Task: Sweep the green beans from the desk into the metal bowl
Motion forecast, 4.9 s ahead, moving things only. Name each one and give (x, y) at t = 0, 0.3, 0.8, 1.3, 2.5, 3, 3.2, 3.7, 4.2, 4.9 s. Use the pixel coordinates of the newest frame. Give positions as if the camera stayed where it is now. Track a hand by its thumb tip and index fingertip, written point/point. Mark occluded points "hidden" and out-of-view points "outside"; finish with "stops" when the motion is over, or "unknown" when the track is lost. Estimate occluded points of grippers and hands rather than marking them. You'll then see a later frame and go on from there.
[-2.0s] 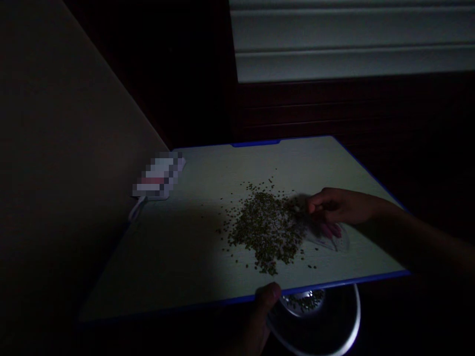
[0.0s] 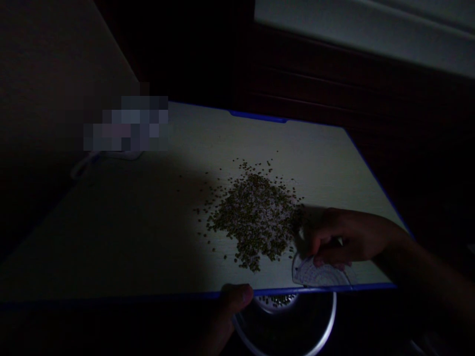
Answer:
clear plastic protractor: (321, 273) (320, 274) (337, 247) (330, 265) (322, 270) (317, 270) (316, 273) (320, 259) (316, 256) (307, 273)
left hand: (241, 286)/(247, 286) (234, 288)/(240, 294) (237, 280)/(247, 279) unknown
right hand: (317, 269)/(313, 266) (323, 267)/(316, 262) (328, 238)/(331, 237) (323, 259)/(323, 257) (319, 264)/(313, 267) (315, 269)/(306, 270) (314, 270)/(305, 271) (316, 254)/(307, 253) (310, 249)/(305, 249) (304, 268)/(296, 266)

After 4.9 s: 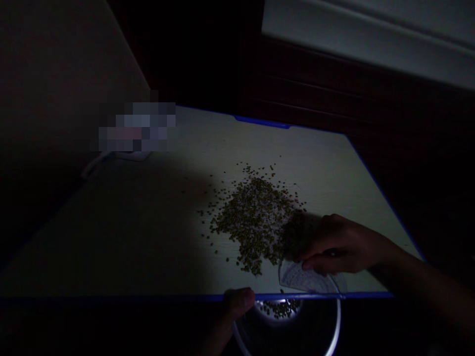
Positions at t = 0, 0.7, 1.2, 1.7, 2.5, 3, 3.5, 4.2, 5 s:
clear plastic protractor: (310, 278) (314, 262) (309, 265) (304, 280) (307, 266) (305, 266) (307, 271) (301, 275) (288, 280)
left hand: (242, 294)/(246, 302) (251, 288)/(258, 288) (250, 286)/(257, 280) (241, 293)/(249, 294) (234, 289)/(235, 284) (233, 292)/(235, 285) (238, 288)/(247, 280) (236, 291)/(239, 280) (242, 287)/(252, 278)
right hand: (307, 273)/(298, 271) (304, 253)/(300, 253) (302, 259)/(294, 257) (303, 278)/(293, 276) (302, 257)/(295, 257) (300, 259)/(292, 257) (304, 268)/(297, 266) (302, 276)/(290, 271) (286, 278)/(274, 267)

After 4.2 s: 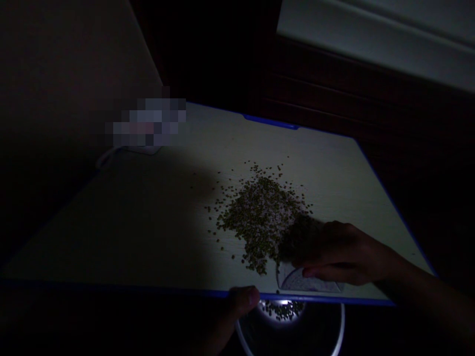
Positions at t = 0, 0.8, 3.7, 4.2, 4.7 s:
clear plastic protractor: (308, 277) (295, 281) (328, 211) (352, 220) (344, 234)
round metal bowl: (289, 325) (288, 325) hidden (270, 315) (268, 315)
left hand: (239, 288)/(242, 277) (246, 285)/(256, 276) unknown
right hand: (309, 279)/(297, 272) (293, 279)/(281, 268) (349, 224)/(342, 189) (369, 230)/(365, 210) (356, 241)/(349, 226)

